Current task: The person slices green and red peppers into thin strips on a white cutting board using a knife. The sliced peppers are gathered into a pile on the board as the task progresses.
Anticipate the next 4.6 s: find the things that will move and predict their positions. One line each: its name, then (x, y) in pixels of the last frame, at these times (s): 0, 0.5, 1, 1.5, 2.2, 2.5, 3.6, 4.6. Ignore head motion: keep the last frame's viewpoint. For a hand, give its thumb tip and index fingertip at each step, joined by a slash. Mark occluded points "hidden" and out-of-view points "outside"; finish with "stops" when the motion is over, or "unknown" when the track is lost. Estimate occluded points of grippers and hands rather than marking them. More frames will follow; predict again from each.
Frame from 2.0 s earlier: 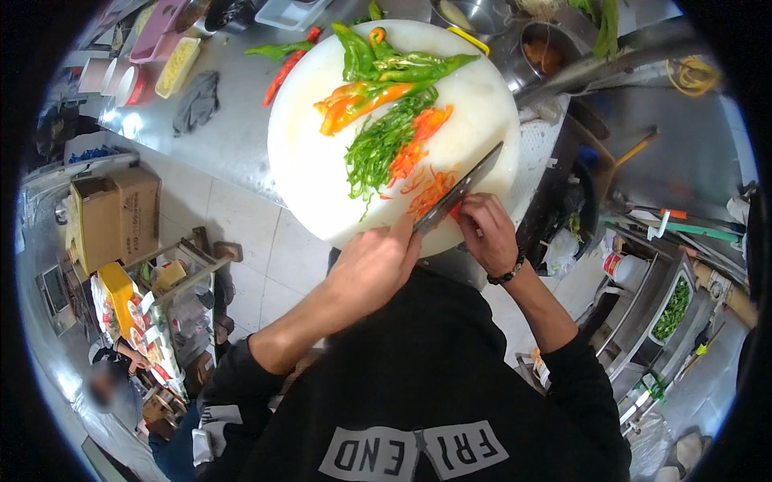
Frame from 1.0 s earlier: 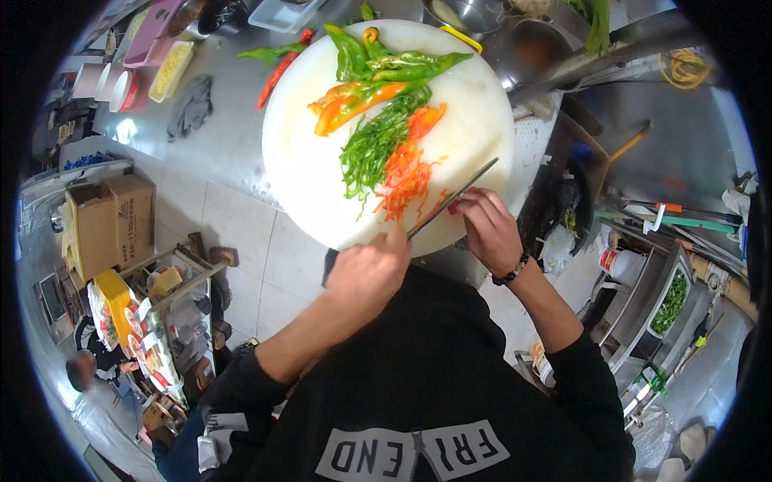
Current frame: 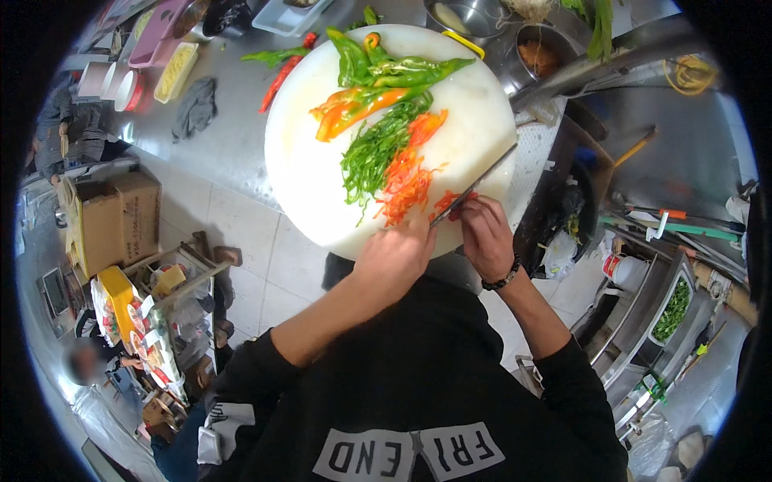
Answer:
steel cleaver: (473, 187) (473, 189) (445, 185) (462, 199) (461, 196) (455, 196) (446, 196) (424, 173)
orange pepper with green tip: (357, 107) (357, 107) (357, 107) (357, 107) (357, 107) (357, 107) (342, 129) (514, 173)
pile of red pepper strips: (408, 175) (408, 175) (408, 166) (412, 177) (412, 177) (412, 177) (412, 177) (422, 141)
left hand: (430, 235)/(416, 225) (428, 236)/(414, 233) (404, 221)/(392, 220) (413, 244)/(399, 238) (411, 237)/(397, 233) (412, 239)/(400, 235) (397, 241)/(390, 233) (391, 203)/(385, 200)
right hand: (466, 222)/(459, 211) (470, 224)/(462, 215) (467, 222)/(461, 215) (469, 216)/(465, 214) (466, 217)/(465, 217) (465, 218)/(464, 217) (371, 114)/(348, 107) (539, 143)/(532, 117)

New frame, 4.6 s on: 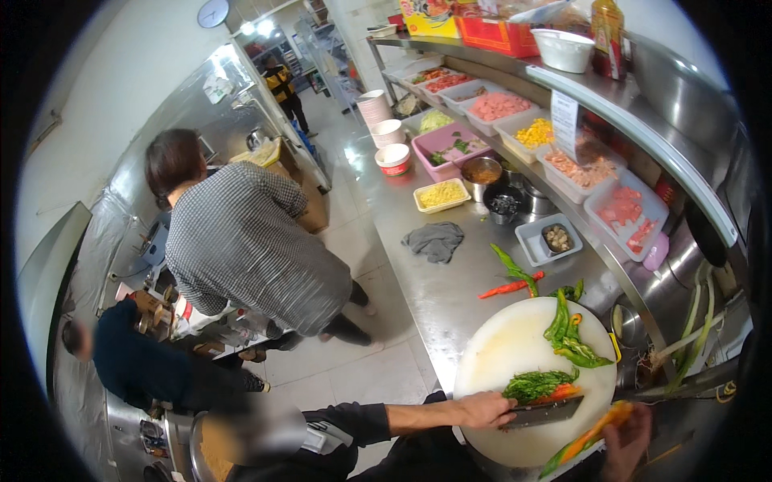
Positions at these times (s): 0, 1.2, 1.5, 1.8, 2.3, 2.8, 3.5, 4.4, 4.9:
steel cleaver: (542, 412) (548, 404) (545, 403) (547, 411) (549, 418) (544, 407) (563, 416) (576, 414) (581, 411)
orange pepper with green tip: (591, 435) (548, 430) (561, 430) (579, 435) (563, 432) (556, 433) (550, 439) stops
left hand: (512, 417)/(507, 412) (511, 422)/(504, 415) (506, 420)/(504, 415) (500, 430)/(506, 417) (503, 434)/(502, 426) (508, 424)/(504, 415) (519, 431)/(511, 425) (534, 425)/(527, 419) (542, 421)/(534, 414)
right hand: (614, 424)/(619, 408) (552, 428)/(580, 422) (556, 429)/(581, 423) (573, 438)/(590, 430) (542, 451)/(554, 435) (552, 436)/(558, 425) stops

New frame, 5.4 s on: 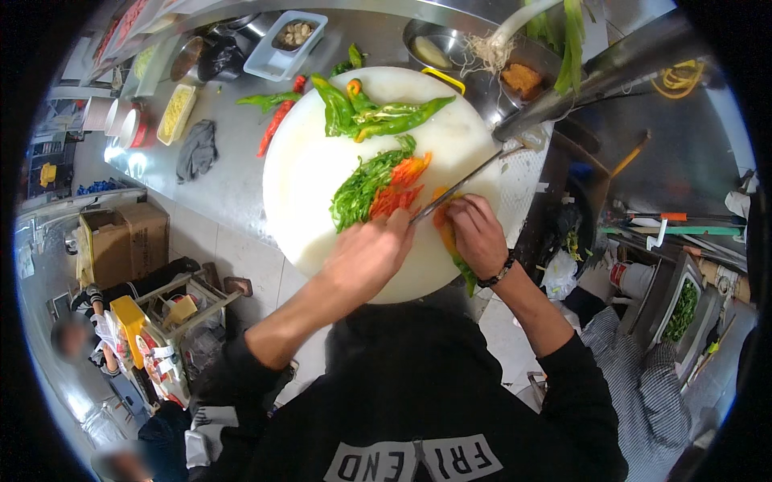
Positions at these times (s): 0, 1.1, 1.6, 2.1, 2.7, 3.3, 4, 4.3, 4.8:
steel cleaver: (456, 188) (456, 188) (452, 189) (459, 193) (454, 206) (458, 201) (453, 213) (460, 199) (461, 217)
left hand: (412, 231)/(394, 228) (421, 234)/(405, 233) (418, 232)/(402, 233) (421, 243)/(405, 241) (414, 258)/(400, 256) (418, 248)/(403, 244) (413, 257)/(404, 242) (423, 245)/(412, 235) (420, 262)/(405, 260)
right hand: (454, 220)/(448, 209) (457, 219)/(453, 212) (456, 226)/(455, 215) (448, 234)/(446, 222) (448, 234)/(448, 226) (449, 234)/(451, 225) (455, 237)/(455, 231) (459, 245)/(458, 235) (459, 248)/(456, 237)

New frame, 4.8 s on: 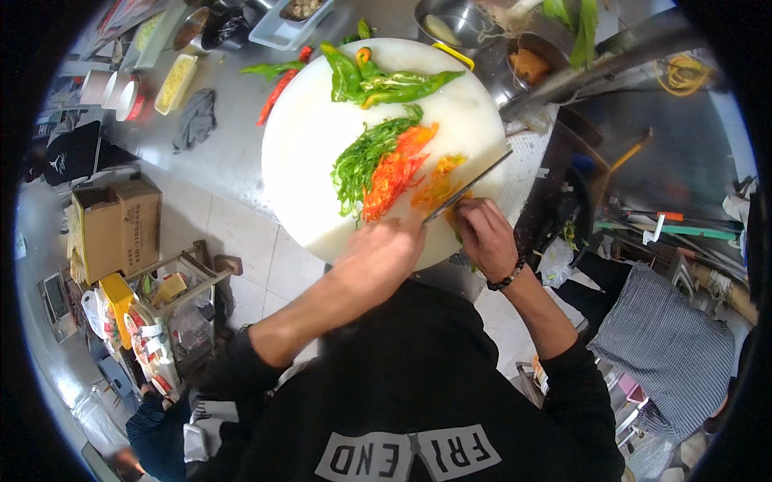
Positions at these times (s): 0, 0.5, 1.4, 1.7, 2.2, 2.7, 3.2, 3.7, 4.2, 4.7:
steel cleaver: (467, 187) (469, 185) (405, 171) (424, 187) (441, 187) (440, 188) (429, 201) (447, 184) (444, 195) (456, 185)
orange pepper with green tip: (455, 222) (452, 220) (463, 223) (443, 205) (442, 219) (444, 217) (440, 218) (442, 217) (443, 223) (445, 227)
left hand: (423, 231)/(407, 228) (425, 230)/(412, 223) (378, 220)/(365, 222) (390, 240)/(375, 241) (401, 238)/(386, 237) (400, 234)/(383, 237) (392, 251)/(377, 251) (408, 233)/(392, 232) (403, 245)/(387, 243) (418, 233)/(402, 231)
right hand: (462, 221)/(460, 209) (458, 221)/(458, 209) (456, 234)/(468, 213) (438, 218)/(451, 198) (448, 214)/(440, 200) (452, 211)/(447, 203) (451, 218)/(445, 206) (452, 218)/(447, 207) (456, 223)/(451, 212) (455, 224)/(451, 215)

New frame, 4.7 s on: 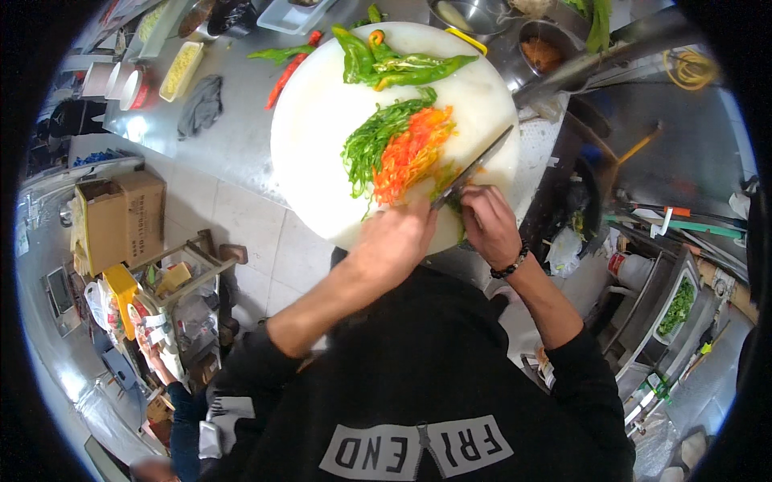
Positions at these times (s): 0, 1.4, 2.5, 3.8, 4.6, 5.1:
steel cleaver: (472, 169) (472, 189) (472, 190) (448, 192) (457, 193) (442, 210)
orange pepper with green tip: (458, 212) (459, 221) (460, 228) (444, 226) stops
left hand: (432, 216)/(416, 214) (428, 235)/(415, 234) (425, 237)/(411, 236) (407, 237)/(391, 239) (411, 243)/(395, 246) (400, 259)/(383, 261)
right hand: (468, 210)/(465, 200) (470, 221)/(467, 210) (465, 231)/(464, 220) (459, 235)/(453, 227) (445, 235)/(440, 226) (448, 238)/(442, 228)

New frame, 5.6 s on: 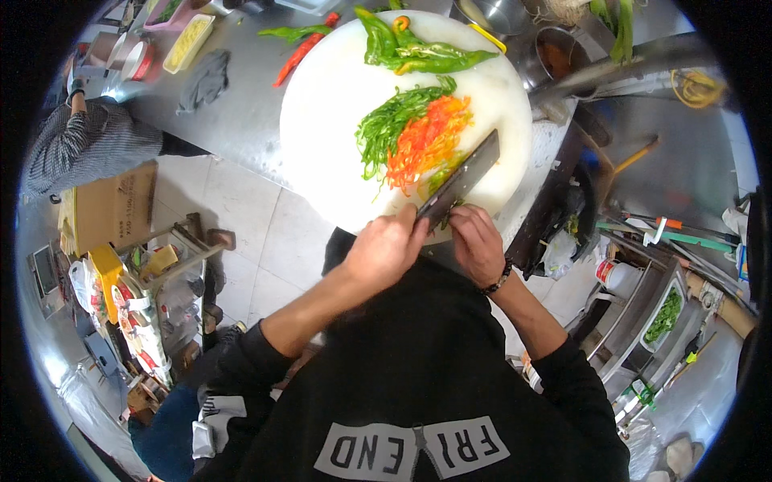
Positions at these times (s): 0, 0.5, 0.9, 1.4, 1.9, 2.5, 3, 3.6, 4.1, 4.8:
steel cleaver: (460, 181) (467, 185) (459, 181) (455, 189) (456, 209) (416, 148) (420, 117) (441, 149) (434, 146) (455, 150)
green pepper half: (446, 59) (446, 59) (446, 59) (446, 59) (446, 59) (473, 53) (468, 179) (474, 182) (472, 189) (481, 186)
pile of red pepper strips: (427, 143) (427, 143) (427, 143) (427, 143) (427, 143) (409, 117) (388, 113) (405, 118) stops
left hand: (422, 224)/(407, 227) (420, 227)/(404, 228) (419, 219)/(404, 220) (408, 229)/(395, 228) (402, 234)/(389, 231) (373, 193)/(361, 195) (389, 156)/(375, 162) (400, 199)/(390, 199) (403, 193)/(389, 196) (417, 200)/(401, 203)
right hand: (457, 227)/(453, 219) (452, 226)/(447, 220) (451, 228)/(447, 219) (447, 225)/(444, 219) (491, 88)/(496, 60) (483, 70)/(484, 37) (470, 178)/(491, 163) (475, 166)/(484, 138) (479, 153)/(487, 127) (493, 163)/(491, 149)

